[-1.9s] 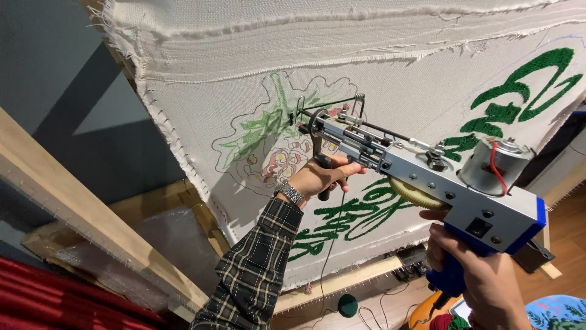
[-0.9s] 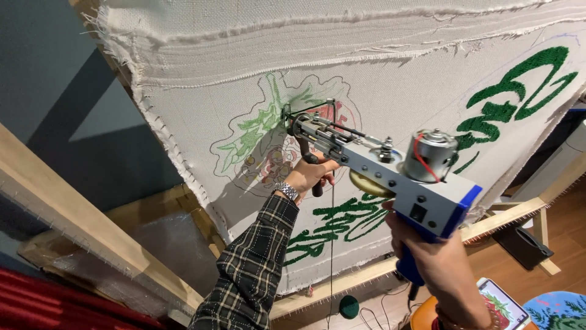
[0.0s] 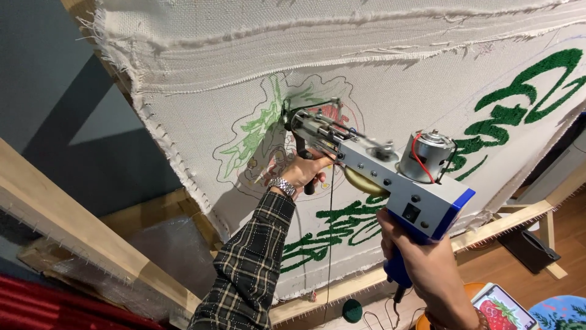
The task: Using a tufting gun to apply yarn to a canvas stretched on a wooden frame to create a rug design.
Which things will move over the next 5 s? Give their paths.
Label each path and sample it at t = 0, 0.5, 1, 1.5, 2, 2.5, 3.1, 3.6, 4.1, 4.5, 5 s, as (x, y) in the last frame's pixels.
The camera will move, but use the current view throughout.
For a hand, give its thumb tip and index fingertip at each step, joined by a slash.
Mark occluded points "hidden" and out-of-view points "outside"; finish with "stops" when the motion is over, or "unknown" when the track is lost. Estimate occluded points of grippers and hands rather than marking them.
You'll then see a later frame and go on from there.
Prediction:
silver and blue tufting gun: (389, 180) (399, 172) (421, 179) (455, 191) (476, 190) (461, 187) (461, 196) (464, 196) (456, 198) (435, 195) (425, 185)
left hand: (336, 158)/(331, 169) (341, 151)/(341, 156) (350, 166)/(340, 166) (372, 173)/(371, 182) (298, 136)/(281, 126) (299, 144)/(293, 141) (293, 132)/(287, 127) (311, 153)/(299, 148) (319, 168)/(314, 177) (366, 198)/(359, 187) (355, 187)/(353, 187)
right hand: (383, 217)/(384, 224) (387, 215)/(389, 213) (415, 224)/(416, 224) (461, 243)/(445, 227) (479, 238)/(460, 224) (464, 234)/(450, 222) (469, 243)/(453, 231) (473, 245)/(455, 233) (469, 249)/(452, 237) (449, 246)/(443, 243) (439, 235)/(432, 233)

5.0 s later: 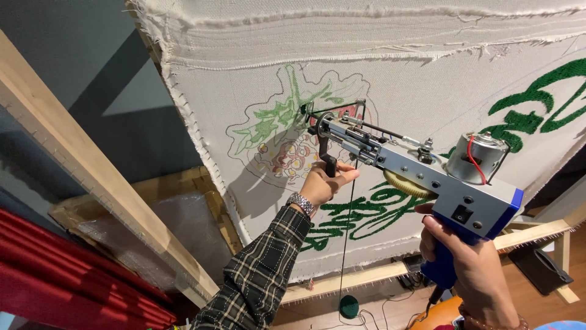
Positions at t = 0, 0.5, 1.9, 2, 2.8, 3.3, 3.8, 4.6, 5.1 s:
silver and blue tufting gun: (421, 174) (414, 168) (386, 167) (388, 165) (399, 162) (426, 174) (445, 178) (402, 185) (364, 182)
left hand: (356, 172)/(355, 173) (352, 171)/(349, 173) (341, 148)/(332, 158) (342, 149)/(335, 156) (349, 147)/(342, 151) (359, 158)/(357, 153) (367, 167)/(373, 164) (324, 169)/(329, 178) (302, 182)/(309, 188)
right hand: (426, 218)/(421, 217) (418, 209)/(417, 206) (374, 199)/(380, 205) (375, 201)/(378, 203) (386, 198)/(385, 192) (429, 217)/(418, 205) (444, 225)/(430, 213) (405, 212)/(410, 237) (406, 223)/(404, 225)

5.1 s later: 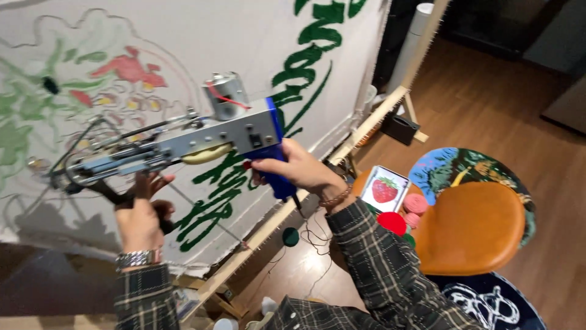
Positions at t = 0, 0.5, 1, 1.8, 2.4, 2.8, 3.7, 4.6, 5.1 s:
silver and blue tufting gun: (201, 142) (197, 152) (205, 153) (234, 128) (226, 136) (211, 142) (240, 145) (230, 146) (218, 155)
left hand: (141, 174)/(157, 175) (146, 180)/(148, 196) (164, 181)/(156, 190) (171, 153)/(175, 149) (179, 166)/(176, 157) (149, 160)/(161, 168) (185, 164)/(185, 177) (177, 173)/(180, 173) (169, 182)/(167, 177)
right hand: (249, 166)/(250, 168) (243, 178)/(248, 178) (233, 182)/(242, 188) (257, 161)/(262, 165) (269, 169)/(266, 137) (272, 178)/(262, 144) (289, 171)/(280, 144) (257, 171)/(263, 175) (244, 177)/(252, 181)

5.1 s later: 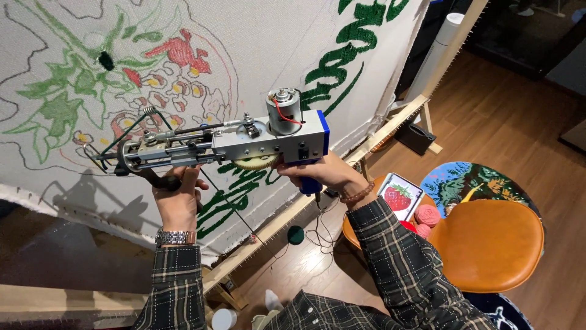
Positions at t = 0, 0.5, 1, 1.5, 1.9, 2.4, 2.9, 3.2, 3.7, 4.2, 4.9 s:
silver and blue tufting gun: (252, 148) (242, 142) (253, 119) (270, 104) (268, 102) (259, 105) (228, 121) (211, 124) (224, 121) (231, 117) (268, 118)
left hand: (197, 169)/(195, 164) (195, 164)/(194, 164) (196, 144)/(192, 144) (196, 130)/(202, 126) (197, 124)/(206, 125) (194, 119)/(201, 121) (184, 116)/(175, 129) (178, 114)/(173, 127) (180, 113)/(170, 129) (176, 103)/(181, 111) (202, 120)/(194, 112)
right hand: (280, 173)/(287, 178) (267, 171)/(284, 183) (267, 157)/(284, 170) (283, 148)/(295, 153) (283, 149)/(284, 148) (268, 151)/(269, 148) (227, 177)/(226, 165) (223, 181)/(227, 139) (216, 169)/(233, 182) (219, 164)/(231, 165) (278, 165)/(270, 152)

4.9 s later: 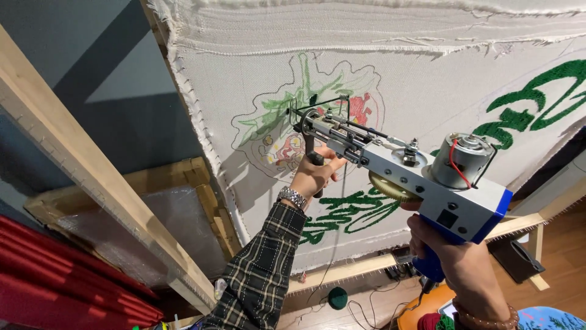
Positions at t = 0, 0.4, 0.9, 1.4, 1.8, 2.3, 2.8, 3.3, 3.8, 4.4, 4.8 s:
silver and blue tufting gun: (407, 178) (423, 181) (408, 175) (396, 171) (369, 165) (373, 166) (378, 165) (390, 166) (421, 176) (409, 174) (391, 167)
left hand: (345, 159)/(336, 151) (355, 165)/(355, 169) (346, 167)/(346, 166) (344, 159)/(342, 162) (326, 149)/(316, 159) (327, 149)/(314, 161) (325, 147)/(323, 152) (338, 151)/(324, 154) (353, 160)/(356, 166) (350, 168)/(346, 176) (341, 154)/(343, 160)
right hand: (413, 220)/(404, 206) (425, 225)/(416, 208) (410, 222)/(403, 208) (395, 209)/(388, 199) (365, 201)/(363, 199) (366, 196)/(370, 205) (370, 196)/(372, 198) (390, 203)/(385, 196) (424, 220)/(411, 206) (411, 218)/(401, 206) (391, 206)/(387, 198)

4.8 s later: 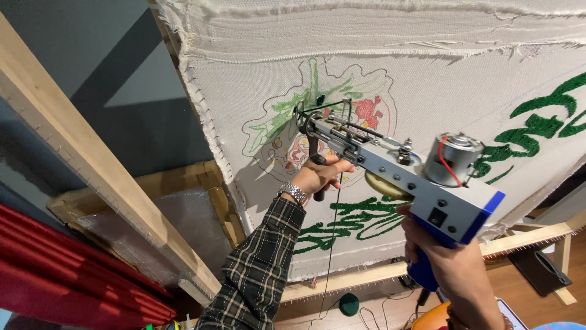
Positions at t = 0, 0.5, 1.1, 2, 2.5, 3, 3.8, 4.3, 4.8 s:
silver and blue tufting gun: (405, 179) (388, 175) (396, 173) (448, 192) (429, 187) (423, 182) (390, 179) (397, 174) (414, 179)
left hand: (352, 164)/(353, 169) (340, 154)/(336, 162) (344, 148)/(344, 156) (372, 174)/(373, 177) (363, 172)/(365, 180) (362, 173)/(360, 180) (340, 156)/(331, 167) (346, 151)/(340, 157) (351, 155)/(329, 159)
right hand: (404, 222)/(400, 212) (381, 209)/(388, 218) (389, 207)/(393, 207) (452, 240)/(434, 222) (433, 235)/(420, 222) (425, 228)/(413, 216) (386, 212)/(385, 212) (393, 211)/(391, 206) (414, 219)/(404, 209)

